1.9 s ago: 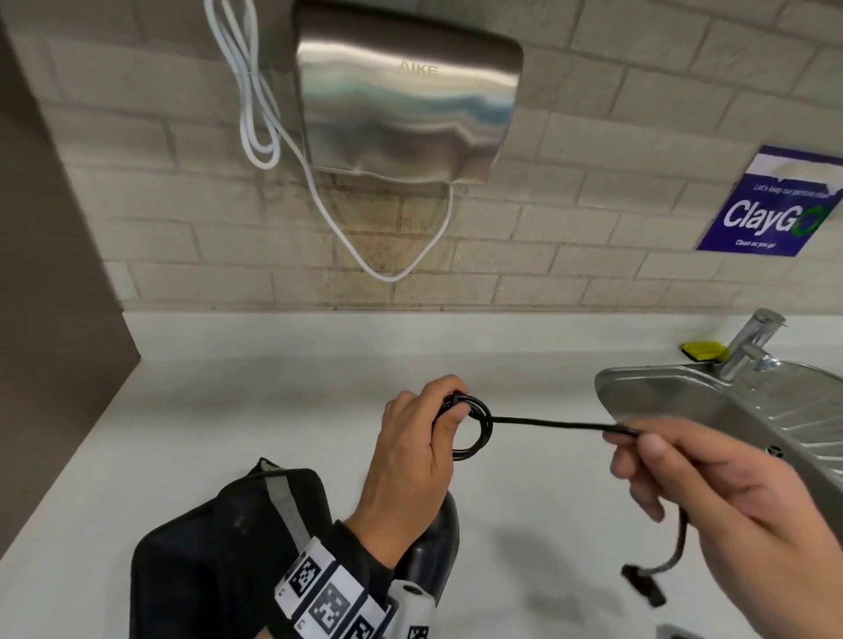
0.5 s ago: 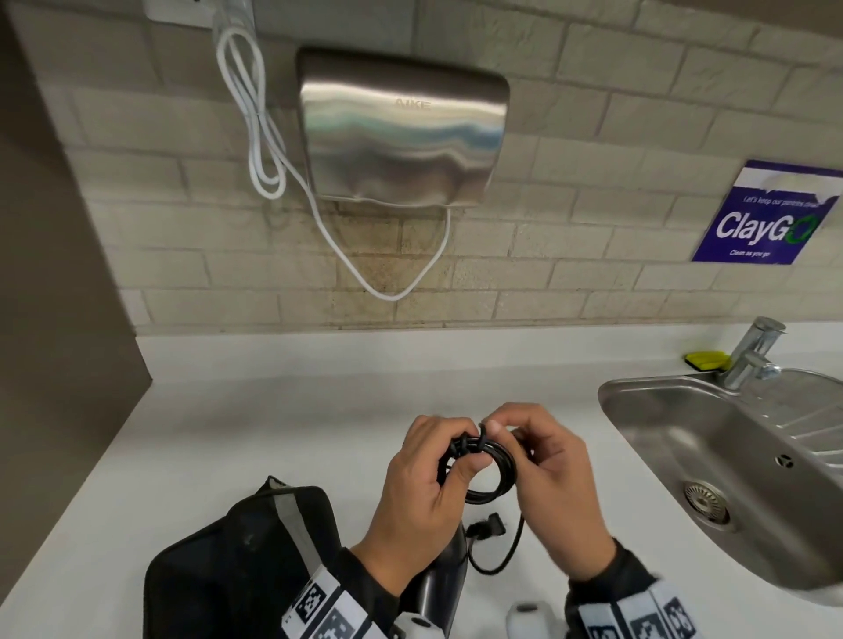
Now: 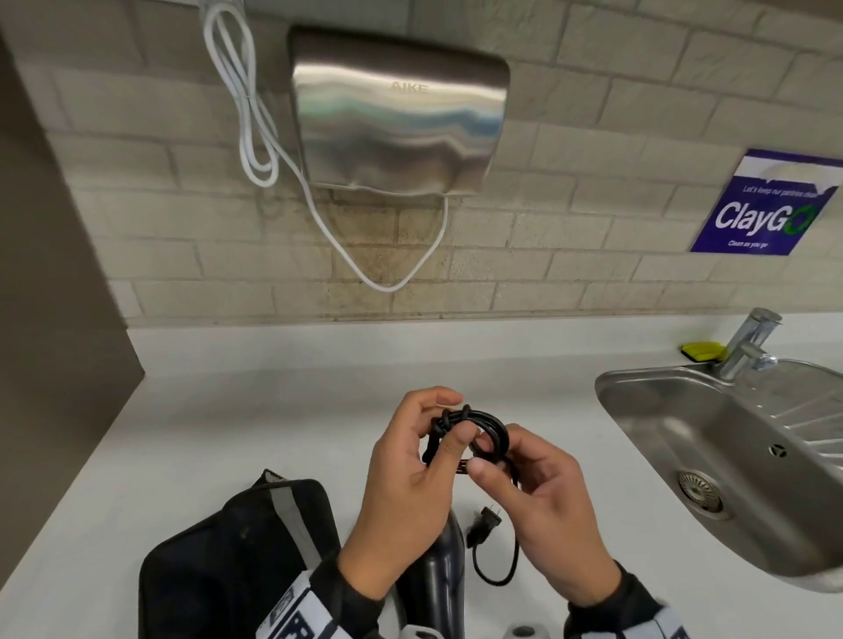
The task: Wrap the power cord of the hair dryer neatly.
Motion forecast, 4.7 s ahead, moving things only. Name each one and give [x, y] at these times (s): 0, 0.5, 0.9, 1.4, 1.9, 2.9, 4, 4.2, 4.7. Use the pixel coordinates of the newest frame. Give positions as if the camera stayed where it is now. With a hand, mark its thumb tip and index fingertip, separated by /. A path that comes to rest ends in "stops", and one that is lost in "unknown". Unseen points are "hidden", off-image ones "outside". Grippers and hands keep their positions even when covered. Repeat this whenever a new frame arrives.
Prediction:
black hair dryer with power cord: [441, 560] [438, 542] [443, 539] [450, 535] [441, 535] [441, 540] [462, 569] [459, 561] [456, 563]
left hand: [471, 423]/[465, 400] [461, 413]/[470, 398] [487, 460]/[491, 398] [490, 448]/[498, 399] [472, 427]/[481, 390] [467, 413]/[472, 380] [518, 461]/[516, 433] [503, 447]/[502, 431] [497, 439]/[495, 429]
right hand: [470, 464]/[472, 452] [481, 447]/[477, 430] [498, 447]/[497, 437] [564, 445]/[562, 491] [613, 485]/[629, 513] [597, 443]/[569, 397] [671, 317]/[639, 313] [663, 330]/[637, 327] [559, 452]/[556, 433]

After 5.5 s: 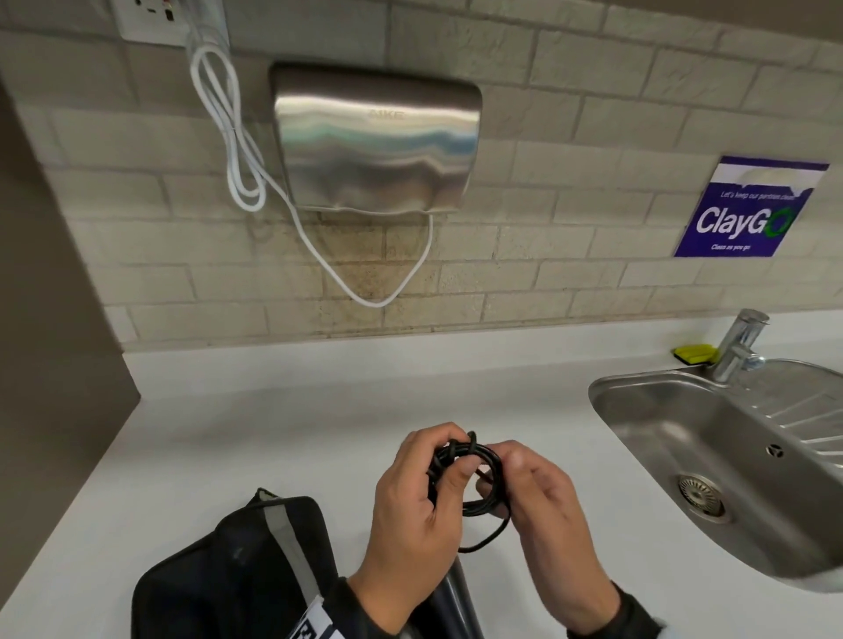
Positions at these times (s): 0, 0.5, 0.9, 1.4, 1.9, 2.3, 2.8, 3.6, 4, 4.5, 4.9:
black hair dryer with power cord: [450, 586] [467, 574] [492, 550] [494, 525] [476, 510] [467, 503] [472, 542] [481, 539] [476, 536] [490, 544] [482, 556]
left hand: [470, 456]/[474, 443] [487, 440]/[483, 430] [502, 416]/[503, 410] [514, 412]/[512, 405] [494, 410]/[498, 404] [476, 397]/[499, 388] [475, 398]/[494, 395] [488, 401]/[492, 393] [480, 403]/[484, 394] [502, 425]/[497, 405] [553, 445]/[514, 392]
right hand: [497, 458]/[466, 469] [484, 480]/[485, 468] [508, 452]/[523, 443] [510, 442]/[506, 431] [509, 458]/[542, 420] [498, 447]/[497, 423] [493, 433]/[495, 446] [627, 523]/[554, 439] [623, 540]/[648, 491] [634, 355]/[616, 345] unknown

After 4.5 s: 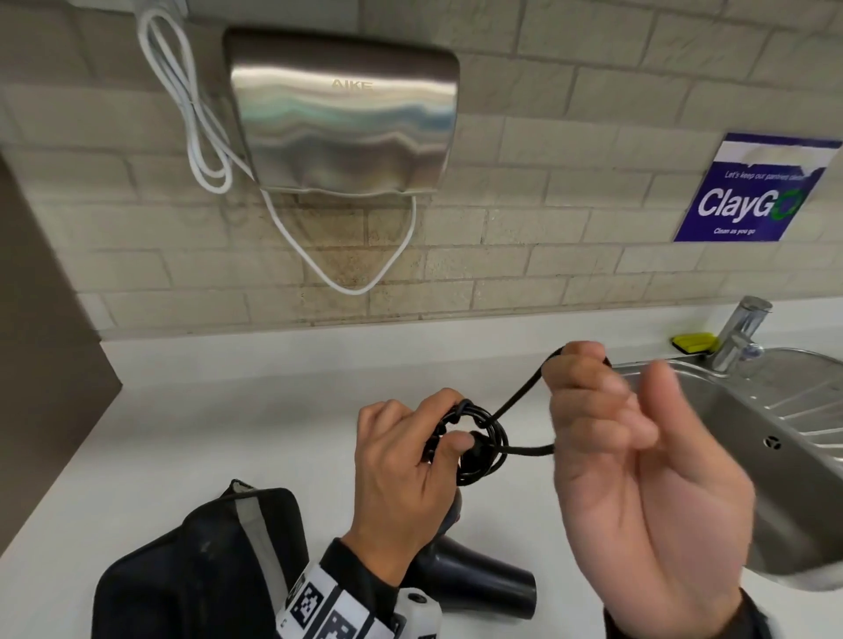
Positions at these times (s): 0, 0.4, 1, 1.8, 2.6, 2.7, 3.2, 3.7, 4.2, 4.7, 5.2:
black hair dryer with power cord: [437, 553] [438, 561] [432, 533] [435, 549] [432, 550] [433, 549] [436, 557] [430, 554] [436, 536] [422, 530] [432, 543]
left hand: [460, 423]/[462, 400] [517, 445]/[483, 386] [481, 449]/[483, 382] [479, 430]/[492, 405] [464, 433]/[460, 413] [466, 434]/[457, 415] [480, 445]/[460, 430] [456, 439]/[445, 405] [461, 423]/[472, 413] [439, 404]/[460, 407] [456, 405]/[464, 405]

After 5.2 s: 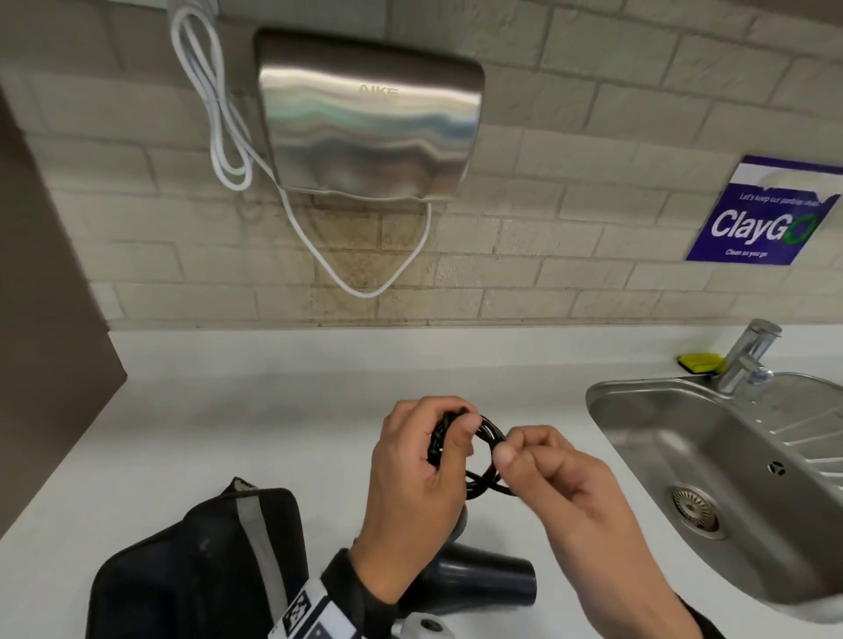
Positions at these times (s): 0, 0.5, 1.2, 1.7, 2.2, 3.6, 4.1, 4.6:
left hand: [470, 416]/[477, 417] [454, 401]/[469, 401] [488, 445]/[480, 432] [479, 441]/[479, 428] [473, 423]/[466, 412] [459, 416]/[451, 421] [466, 434]/[469, 429] [480, 444]/[483, 404]
right hand: [502, 466]/[508, 509] [598, 485]/[589, 465] [592, 364]/[572, 355] [507, 429]/[496, 416] [462, 482]/[463, 456] [521, 472]/[500, 470] [562, 452]/[524, 414] [548, 437]/[532, 450]

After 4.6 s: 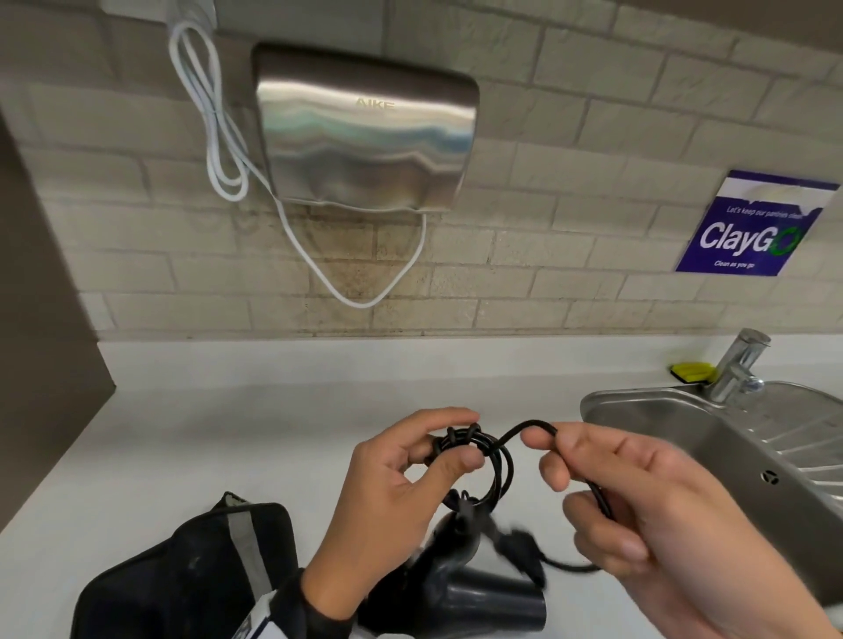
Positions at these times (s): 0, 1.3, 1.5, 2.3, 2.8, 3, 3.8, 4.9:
black hair dryer with power cord: [437, 560] [440, 562] [445, 559] [448, 576] [449, 563] stops
left hand: [478, 456]/[480, 416] [466, 445]/[456, 427] [470, 446]/[456, 425] [467, 441]/[450, 422] [475, 449]/[479, 424] [476, 449]/[476, 424] [473, 457]/[485, 432] [475, 460]/[475, 441]
right hand: [547, 449]/[531, 462] [453, 495]/[453, 466] [449, 497]/[459, 474] [482, 475]/[478, 476] [505, 448]/[500, 501] [493, 520]/[513, 528] [592, 468]/[555, 447] [561, 469]/[559, 466]

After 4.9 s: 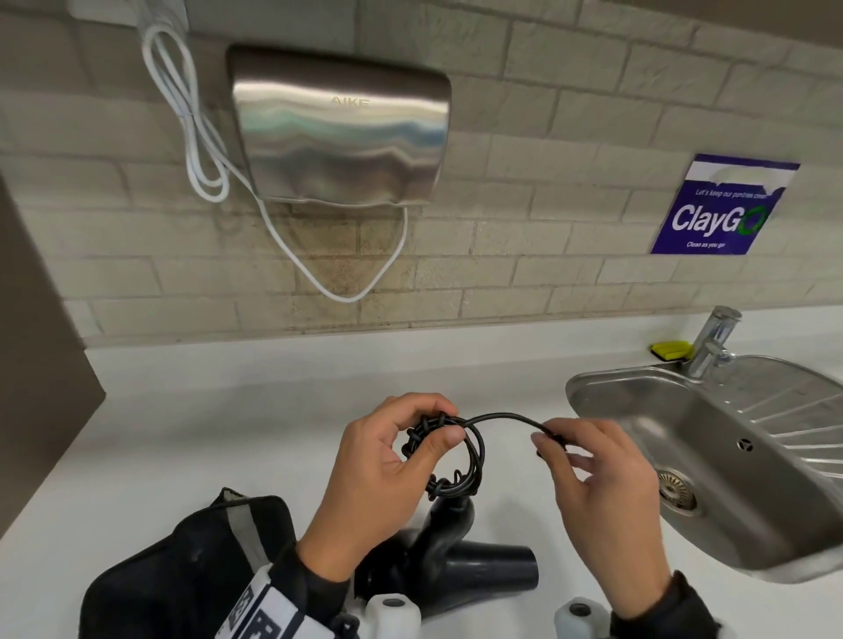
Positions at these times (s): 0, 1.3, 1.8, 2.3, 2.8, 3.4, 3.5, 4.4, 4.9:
black hair dryer with power cord: [439, 538] [441, 547] [440, 546] [440, 553] [439, 554] [444, 566] [443, 563] [443, 570] [443, 573]
left hand: [460, 434]/[459, 418] [458, 432]/[455, 422] [444, 462]/[453, 423] [464, 435]/[460, 423] [480, 471]/[466, 434] [481, 466]/[469, 442] [479, 463]/[461, 438] [471, 452]/[462, 457] [469, 448]/[467, 428]
right hand: [542, 441]/[540, 438] [461, 497]/[441, 451] [443, 495]/[475, 446] [526, 426]/[516, 414] [544, 423]/[536, 421] [479, 460]/[483, 438] [487, 453]/[487, 437] [478, 465]/[428, 483] [453, 536]/[440, 477]

